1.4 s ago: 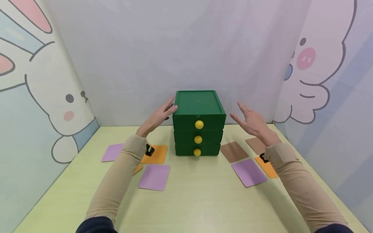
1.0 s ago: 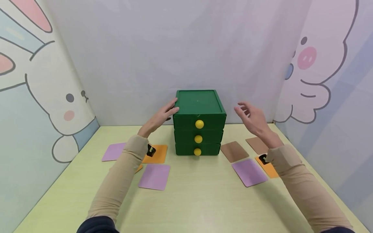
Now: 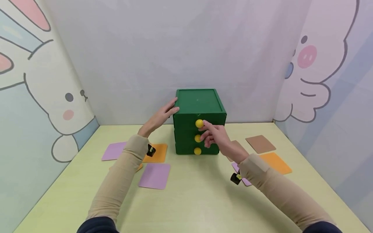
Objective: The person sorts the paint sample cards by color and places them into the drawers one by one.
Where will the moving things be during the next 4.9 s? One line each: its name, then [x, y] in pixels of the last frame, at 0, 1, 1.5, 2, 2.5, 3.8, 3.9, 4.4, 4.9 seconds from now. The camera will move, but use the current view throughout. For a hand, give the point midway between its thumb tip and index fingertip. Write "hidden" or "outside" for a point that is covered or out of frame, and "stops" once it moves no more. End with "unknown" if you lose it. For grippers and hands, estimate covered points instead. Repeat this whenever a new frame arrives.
green drawer with yellow knob: [200, 121] [200, 122] [200, 121] [200, 123] [200, 125] [201, 130] [201, 130] [202, 132] [202, 134]
right hand: [201, 127] [196, 127] [197, 127] [197, 130] [198, 134] [199, 144] [199, 144] [200, 148] [201, 153]

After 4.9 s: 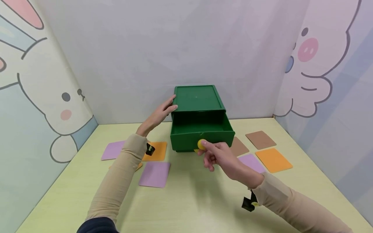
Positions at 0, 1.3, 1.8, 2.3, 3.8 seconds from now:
brown paint sample card: [238, 146] [238, 146] [238, 146] [238, 146] [238, 129]
right hand: [201, 151] [201, 160] [230, 140] [233, 130] [240, 131]

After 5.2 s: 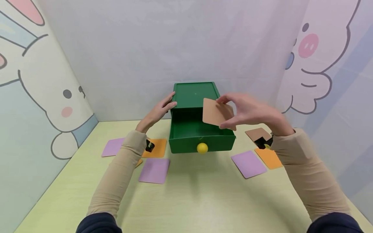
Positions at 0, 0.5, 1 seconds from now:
brown paint sample card: [219, 114] [209, 119] [206, 122]
right hand: [220, 115] [209, 119] [207, 122]

